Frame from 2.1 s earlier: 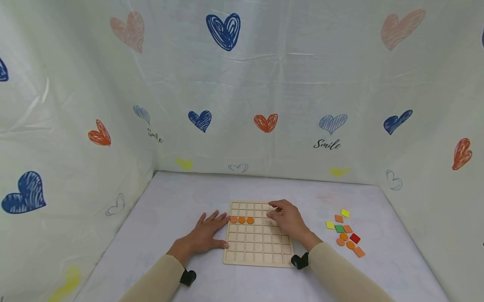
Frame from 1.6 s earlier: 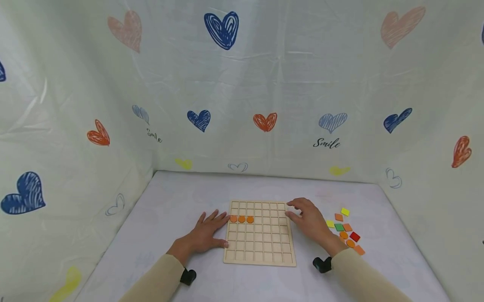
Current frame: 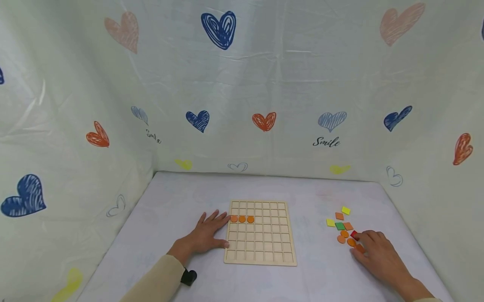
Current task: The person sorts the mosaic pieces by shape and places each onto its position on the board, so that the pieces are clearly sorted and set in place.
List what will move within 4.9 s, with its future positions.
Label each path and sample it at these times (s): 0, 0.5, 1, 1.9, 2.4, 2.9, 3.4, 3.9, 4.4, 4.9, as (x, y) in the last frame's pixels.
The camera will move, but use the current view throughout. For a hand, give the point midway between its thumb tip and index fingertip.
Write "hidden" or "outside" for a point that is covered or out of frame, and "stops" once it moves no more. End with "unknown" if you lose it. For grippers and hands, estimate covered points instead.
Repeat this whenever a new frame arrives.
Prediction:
orange round mosaic piece: (352, 242) (352, 242) (349, 241) (313, 221) (294, 215) (279, 212) (268, 212) (261, 215) (260, 219) (259, 219)
right hand: (355, 249) (353, 249) (350, 247) (314, 225) (294, 217) (277, 214) (266, 214) (259, 218) (256, 221) (255, 222)

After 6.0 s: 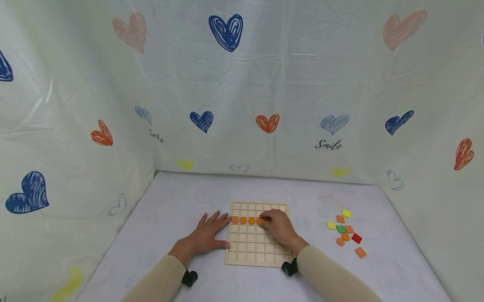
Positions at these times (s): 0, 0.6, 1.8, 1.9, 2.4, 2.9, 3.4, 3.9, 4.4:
right hand: (257, 223) (259, 222) (274, 217) (276, 217) (296, 221) (320, 230) (349, 239) (348, 240) (338, 239)

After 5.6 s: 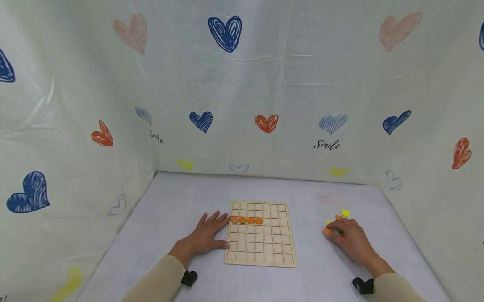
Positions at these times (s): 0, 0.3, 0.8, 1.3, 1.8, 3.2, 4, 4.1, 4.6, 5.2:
light orange round mosaic piece: (327, 232) (324, 224) (320, 217) (308, 213) (291, 211) (269, 220) stops
right hand: (326, 234) (323, 226) (319, 218) (307, 214) (290, 212) (266, 221) (264, 223) (264, 222) (265, 223) (268, 218)

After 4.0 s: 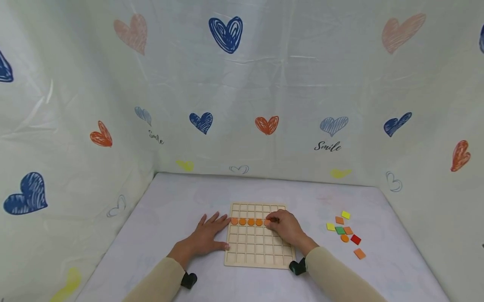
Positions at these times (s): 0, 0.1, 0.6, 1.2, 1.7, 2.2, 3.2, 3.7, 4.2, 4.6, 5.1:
right hand: (264, 225) (264, 224) (265, 224) (268, 220) (276, 218) (296, 221) (342, 238) (350, 242) (347, 242) (345, 243) (338, 245)

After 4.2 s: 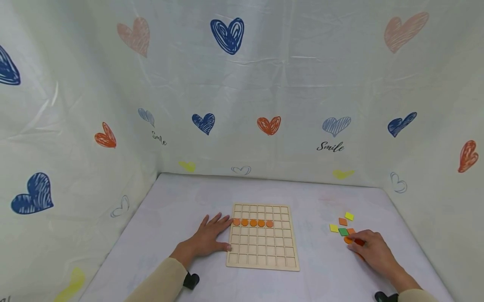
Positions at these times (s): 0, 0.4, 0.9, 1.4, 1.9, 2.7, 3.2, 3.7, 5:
orange round mosaic piece: (348, 240) (345, 242) (341, 242) (335, 233) (327, 224) (311, 218) (299, 213) (289, 214) (278, 223)
right hand: (350, 244) (349, 245) (342, 247) (336, 235) (327, 227) (310, 219) (298, 216) (287, 217) (276, 226)

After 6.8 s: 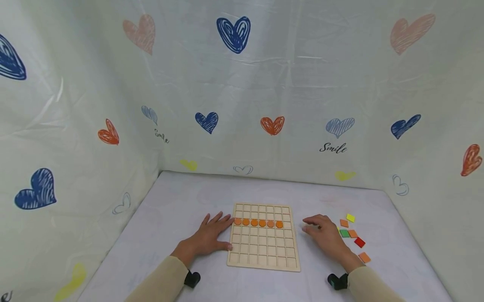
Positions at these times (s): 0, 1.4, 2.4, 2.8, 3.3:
orange square mosaic piece: (365, 258) (365, 258) (343, 249) (324, 241) (322, 240)
right hand: (303, 226) (362, 255) (343, 254) (324, 247) (324, 244)

